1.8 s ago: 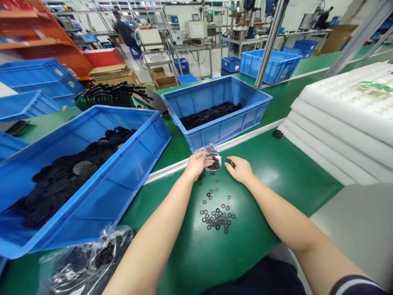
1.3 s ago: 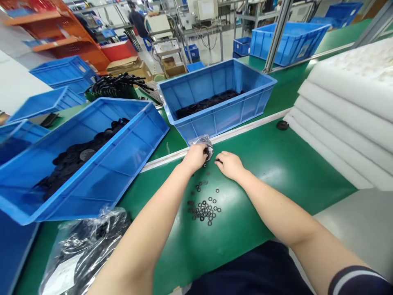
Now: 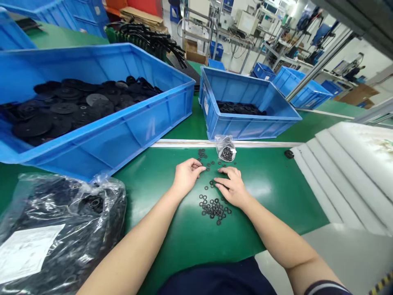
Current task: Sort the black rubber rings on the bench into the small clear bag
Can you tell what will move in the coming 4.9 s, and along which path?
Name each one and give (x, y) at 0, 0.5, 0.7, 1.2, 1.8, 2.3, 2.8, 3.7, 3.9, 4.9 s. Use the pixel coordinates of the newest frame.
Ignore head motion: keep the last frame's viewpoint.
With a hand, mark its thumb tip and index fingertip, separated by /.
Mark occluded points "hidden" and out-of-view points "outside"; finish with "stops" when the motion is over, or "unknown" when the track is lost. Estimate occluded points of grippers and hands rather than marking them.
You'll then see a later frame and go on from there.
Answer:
bunch of black rubber rings: hidden hidden hidden hidden (241, 164) (218, 178) (214, 179) (225, 155) hidden hidden
left hand: (206, 167)/(202, 167) (201, 174)/(199, 177) (200, 173)/(197, 175) (195, 175)/(190, 172) (195, 175)/(195, 177) (190, 173)/(188, 174) (209, 180)/(209, 181) (209, 181)/(208, 174) (204, 180)/(202, 178) (214, 188)/(213, 188)
right hand: (217, 183)/(213, 180) (208, 189)/(206, 187) (205, 189)/(205, 188) (217, 174)/(215, 170) (236, 165)/(234, 163) (214, 178)/(214, 179) (211, 179)/(211, 181) (224, 158)/(224, 153) (227, 158)/(225, 156) (237, 190)/(236, 196)

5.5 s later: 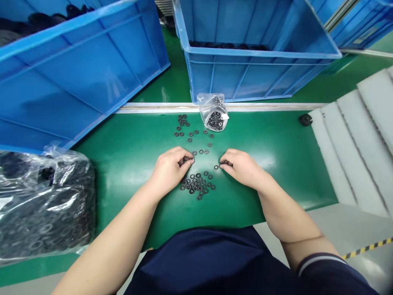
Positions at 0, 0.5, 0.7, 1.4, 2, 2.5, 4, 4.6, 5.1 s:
bunch of black rubber rings: (184, 161) (189, 160) (185, 155) (188, 175) (172, 165) (172, 157) hidden hidden hidden
left hand: (193, 159)/(193, 159) (195, 168)/(197, 163) (194, 165)/(193, 152) (199, 174)/(194, 163) (186, 169)/(183, 163) (182, 159)/(180, 155) (215, 118)/(217, 124) (212, 121)/(217, 124) (210, 114)/(212, 114)
right hand: (223, 165)/(220, 167) (218, 167)/(216, 170) (215, 162)/(214, 164) (210, 176)/(207, 170) (203, 174)/(200, 169) (206, 174)/(208, 174) (222, 127)/(221, 123) (223, 128)/(221, 125) (223, 127)/(223, 126)

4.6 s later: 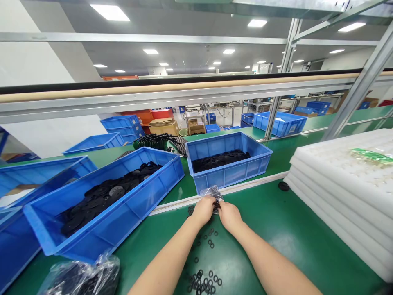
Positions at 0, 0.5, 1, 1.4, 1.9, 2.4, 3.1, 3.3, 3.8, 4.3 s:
bunch of black rubber rings: hidden hidden (164, 257) (165, 258) (178, 256) (177, 255) (184, 244) (188, 241) hidden hidden
left hand: (211, 206)/(216, 207) (208, 202)/(210, 202) (171, 251)/(172, 253) (172, 251)/(172, 251) (184, 252)/(185, 250) (184, 250)/(183, 250) (190, 239)/(190, 241) (191, 240)/(192, 242) (187, 250)/(192, 240) (169, 260)/(171, 245)
right hand: (221, 209)/(220, 206) (221, 208)/(221, 207) (223, 228)/(225, 228) (226, 226)/(223, 225) (229, 226)/(225, 227) (226, 227)/(224, 228) (225, 225)/(222, 225) (224, 225)/(222, 225) (224, 224)/(222, 224) (207, 236)/(206, 237)

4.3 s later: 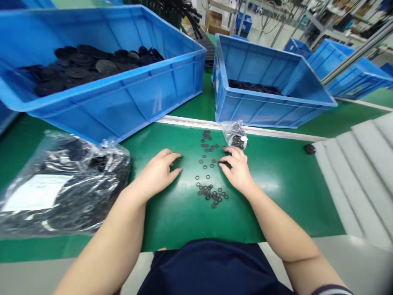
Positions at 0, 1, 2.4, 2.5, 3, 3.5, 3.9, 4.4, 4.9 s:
bunch of black rubber rings: hidden hidden hidden hidden (250, 149) (235, 169) (231, 171) (229, 171) (228, 175)
left hand: (182, 168)/(184, 157) (209, 168)/(210, 168) (218, 175)/(223, 173) (217, 175)/(221, 172) (212, 179)/(214, 177) (209, 177)/(208, 180) (209, 177)/(208, 182) (207, 170)/(206, 173) (208, 173)/(208, 167)
right hand: (223, 163)/(221, 163) (217, 172)/(218, 165) (222, 171)/(218, 173) (227, 167)/(222, 169) (249, 147)/(246, 146) (231, 172)/(229, 171) (228, 170)/(225, 172) (227, 171)/(224, 173) (225, 176)/(222, 177)

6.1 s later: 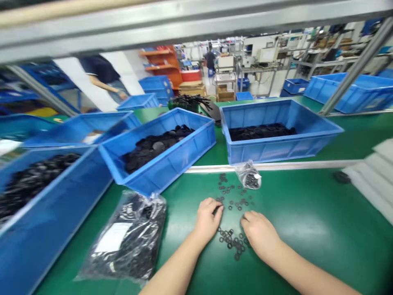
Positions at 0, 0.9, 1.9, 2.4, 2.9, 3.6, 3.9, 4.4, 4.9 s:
bunch of black rubber rings: hidden hidden hidden (267, 195) (254, 184) hidden hidden hidden hidden
left hand: (221, 206)/(223, 207) (230, 217)/(233, 217) (214, 200)/(215, 201) (222, 202)/(224, 199) (248, 180)/(248, 181) (235, 186)/(234, 189) (227, 209)/(228, 211) (226, 208)/(226, 212) (228, 211)/(227, 211)
right hand: (246, 226)/(243, 229) (243, 220)/(242, 224) (245, 224)/(244, 228) (264, 195)/(262, 193) (255, 186)/(252, 185) (259, 187)/(256, 186) (254, 208)/(252, 209) (252, 214)/(251, 219) (256, 217)/(254, 221)

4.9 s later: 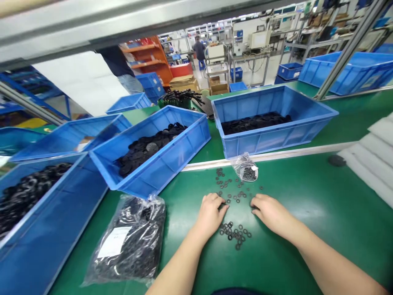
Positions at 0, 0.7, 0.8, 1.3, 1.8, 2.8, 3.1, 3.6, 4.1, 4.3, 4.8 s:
left hand: (226, 205)/(225, 205) (224, 200)/(224, 202) (224, 200)/(223, 201) (223, 200)/(223, 200) (228, 200)/(229, 200) (229, 203)/(230, 191) (231, 204)/(232, 193) (229, 207)/(235, 199) (233, 213)/(237, 204) (231, 209)/(235, 200) (229, 205)/(233, 195)
right hand: (254, 209)/(252, 212) (249, 198)/(247, 198) (247, 197)/(245, 196) (245, 194)/(244, 195) (244, 198)/(244, 198) (257, 176)/(255, 176) (253, 179)/(252, 181) (236, 201)/(236, 203) (240, 209)/(234, 205) (246, 197)/(240, 192) (249, 193)/(245, 187)

